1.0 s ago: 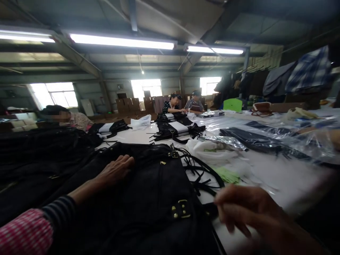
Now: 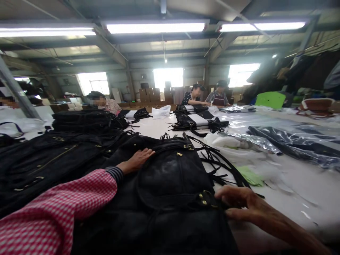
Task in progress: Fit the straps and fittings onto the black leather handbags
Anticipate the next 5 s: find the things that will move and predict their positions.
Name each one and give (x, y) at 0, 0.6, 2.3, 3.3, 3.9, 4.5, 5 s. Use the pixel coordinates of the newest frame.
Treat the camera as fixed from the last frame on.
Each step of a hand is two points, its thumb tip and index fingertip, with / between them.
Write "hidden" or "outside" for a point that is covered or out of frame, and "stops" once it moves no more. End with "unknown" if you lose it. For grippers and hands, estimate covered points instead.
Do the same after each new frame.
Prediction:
black leather handbag with gold buckles: (157, 198) (163, 187) (173, 177) (175, 175) (172, 172) (158, 182) (162, 180)
right hand: (226, 209)/(220, 201) (198, 163)/(199, 160) (195, 139)/(194, 140) (217, 188)/(218, 191) (220, 171)/(220, 176) (188, 168)/(187, 169) (191, 148)/(189, 146)

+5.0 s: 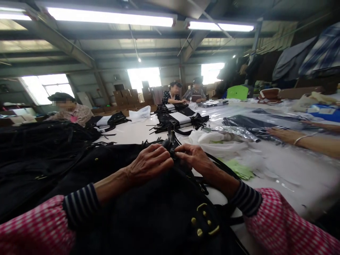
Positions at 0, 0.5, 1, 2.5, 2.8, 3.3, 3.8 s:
black leather handbag with gold buckles: (143, 209) (146, 209) (145, 213) (128, 227) (138, 191) (142, 192) (120, 212)
left hand: (169, 164)/(170, 165) (170, 168)/(185, 166) (179, 178)/(172, 175) (174, 208)/(174, 195) (173, 204)/(184, 191) (174, 203)/(183, 190) (167, 199)/(160, 191)
right hand: (177, 155)/(174, 152) (181, 153)/(178, 154) (173, 170)/(176, 167) (176, 172)/(168, 167) (169, 154)/(168, 153) (241, 160)/(237, 162) (233, 161)/(233, 167)

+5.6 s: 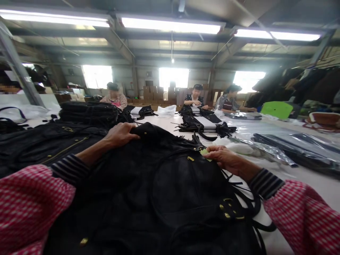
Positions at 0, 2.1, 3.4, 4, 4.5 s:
black leather handbag with gold buckles: (149, 195) (178, 189) (162, 170) (169, 160) (157, 187)
small green tag: (205, 153) (230, 161) hidden (200, 167) (202, 168)
left hand: (141, 136)/(137, 134) (203, 175)/(214, 179) (208, 182)/(203, 184) (205, 174)/(193, 177) (183, 170)/(186, 173)
right hand: (203, 157)/(210, 155) (229, 164)/(226, 167) (207, 144)/(206, 147) (200, 165)/(203, 168) (200, 165)/(204, 169)

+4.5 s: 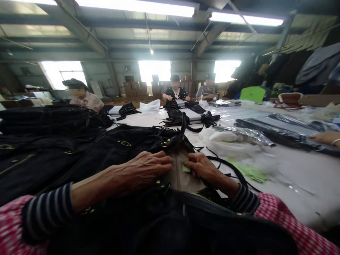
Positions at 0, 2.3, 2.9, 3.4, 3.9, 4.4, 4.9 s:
black leather handbag with gold buckles: (133, 202) (143, 169) (134, 191) (133, 193) (136, 194) (134, 190) (137, 197)
small green tag: (186, 166) (180, 170) hidden hidden hidden hidden hidden
left hand: (163, 174)/(168, 176) (170, 166)/(173, 168) (163, 162)/(167, 164) (163, 162)/(167, 163) (170, 171)/(166, 176) (170, 174)/(159, 181) (170, 177)/(163, 184)
right hand: (184, 163)/(189, 166) (180, 178)/(185, 175) (173, 159)/(176, 160) unknown

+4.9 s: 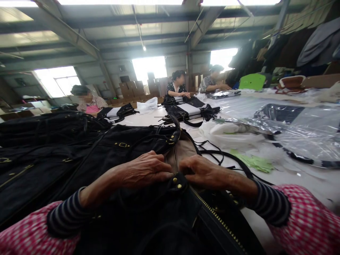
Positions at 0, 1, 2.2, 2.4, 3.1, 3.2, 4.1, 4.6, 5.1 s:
black leather handbag with gold buckles: (138, 200) (145, 168) (152, 169) (153, 168) (157, 171) (157, 170) (147, 174) (148, 176) (148, 169)
left hand: (171, 176)/(165, 184) (171, 142)/(173, 146) (175, 141)/(172, 143) (175, 143)/(172, 145) (175, 142)/(174, 143) stops
right hand: (185, 180)/(187, 182) (179, 146)/(178, 146) (300, 151)/(295, 149) (291, 153)/(288, 152) (320, 158)/(323, 166) (304, 155)/(306, 160) (330, 173)/(337, 179) (315, 179)/(335, 194) unknown

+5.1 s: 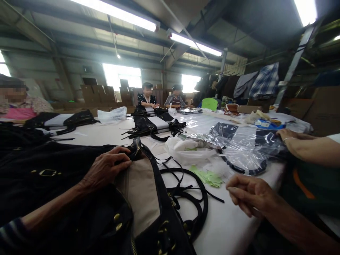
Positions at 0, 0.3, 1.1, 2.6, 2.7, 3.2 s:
black leather handbag with gold buckles: (80, 209) (70, 224) (68, 235) (92, 188) (91, 190) (84, 212)
thin plastic tag fastener: hidden (152, 180) (136, 168) hidden hidden hidden
left hand: (132, 160)/(129, 164) (127, 160)/(126, 164) (128, 159)/(126, 162) (137, 174)/(134, 180) (138, 176)/(134, 180) (143, 180)/(141, 182)

